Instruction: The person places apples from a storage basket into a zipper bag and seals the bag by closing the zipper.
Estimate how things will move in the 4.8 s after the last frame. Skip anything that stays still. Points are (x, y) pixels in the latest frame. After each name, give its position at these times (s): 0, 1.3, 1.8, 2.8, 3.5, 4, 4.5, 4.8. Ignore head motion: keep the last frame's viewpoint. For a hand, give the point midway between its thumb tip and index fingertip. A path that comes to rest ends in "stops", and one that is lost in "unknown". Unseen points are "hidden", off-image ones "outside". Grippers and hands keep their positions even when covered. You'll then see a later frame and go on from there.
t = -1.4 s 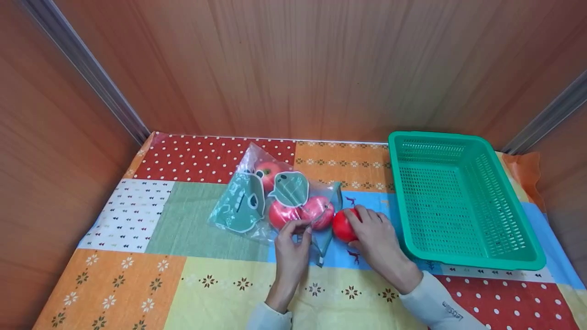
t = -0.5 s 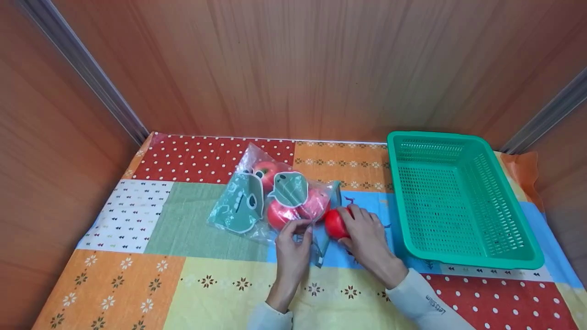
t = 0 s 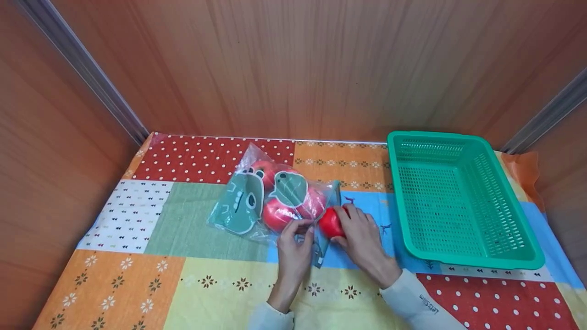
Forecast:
red apple: (333, 223) (315, 221) (309, 221) (302, 222) (296, 228) stops
right hand: (328, 224) (310, 219) (307, 218) (300, 226) (332, 203) (331, 185) (325, 184) (325, 184)

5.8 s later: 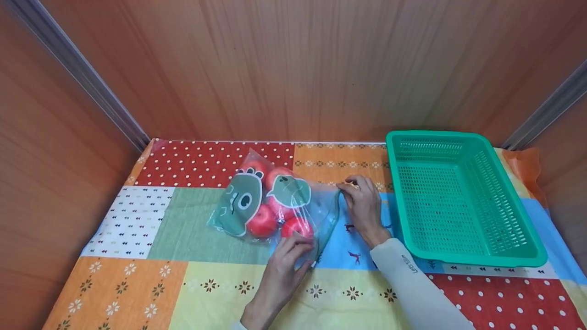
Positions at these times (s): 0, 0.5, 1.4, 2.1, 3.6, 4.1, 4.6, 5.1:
red apple: (296, 230) (296, 230) (296, 230) (296, 230) (292, 237) (280, 224) (275, 221) (276, 219)
clear zipper bag with green cartoon print: (274, 205) (275, 206) (275, 207) (275, 206) (277, 206) (281, 204) (288, 203) (294, 203)
left hand: (311, 254) (304, 259) (301, 260) (298, 259) (290, 258) (267, 240) (251, 222) (247, 214)
right hand: (334, 186) (335, 187) (336, 191) (336, 192) (336, 191) (337, 191) (346, 189) (353, 189)

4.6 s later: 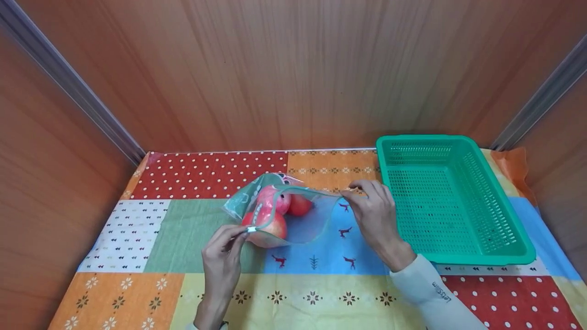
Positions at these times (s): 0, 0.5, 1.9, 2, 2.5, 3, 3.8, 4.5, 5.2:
red apple: (268, 229) (268, 227) (274, 218) (275, 218) (279, 215) (286, 214) (290, 214) (289, 215) (289, 225)
clear zipper bag with green cartoon print: (282, 211) (287, 211) (300, 206) (301, 205) (307, 206) (315, 204) (325, 204) stops
left hand: (245, 230) (241, 223) (236, 201) (237, 200) (239, 196) (245, 190) (250, 183) (254, 177) (254, 180)
right hand: (337, 195) (345, 194) (365, 185) (366, 184) (379, 181) (392, 178) (412, 172) (417, 166) (410, 168)

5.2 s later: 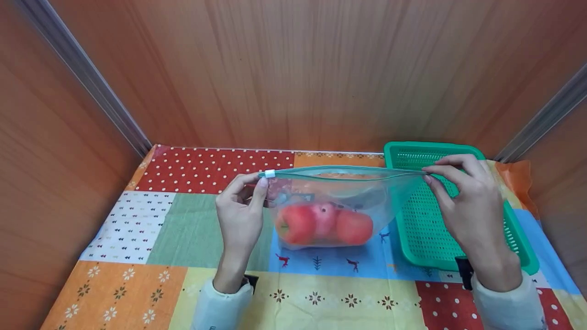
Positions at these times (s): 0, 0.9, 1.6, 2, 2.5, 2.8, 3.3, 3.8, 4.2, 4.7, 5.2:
red apple: (295, 225) (294, 233) stops
clear zipper bag with green cartoon print: (334, 207) (332, 215) (336, 216) (340, 216) (344, 216) (345, 215) (335, 217) (330, 218) stops
left hand: (263, 178) (263, 186) (264, 188) (266, 189) (266, 190) (266, 191) (262, 190) (259, 190) (257, 190) (255, 190) (253, 191)
right hand: (421, 174) (414, 182) (300, 201) (271, 188) (265, 188) (268, 186) (283, 184) (300, 183) (309, 182) (331, 182) (353, 184)

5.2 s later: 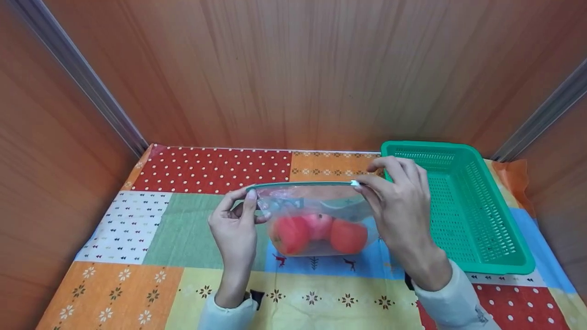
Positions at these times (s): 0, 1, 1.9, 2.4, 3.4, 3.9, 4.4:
red apple: (290, 235) (290, 238) (292, 246) (293, 268) (286, 282) stops
clear zipper bag with green cartoon print: (327, 218) (327, 220) (328, 232) (328, 251) (316, 275) stops
left hand: (249, 190) (247, 194) (252, 204) (260, 224) (246, 288) (261, 239) (270, 223)
right hand: (350, 183) (387, 184) (405, 202) (405, 242) outside (362, 260) (353, 237)

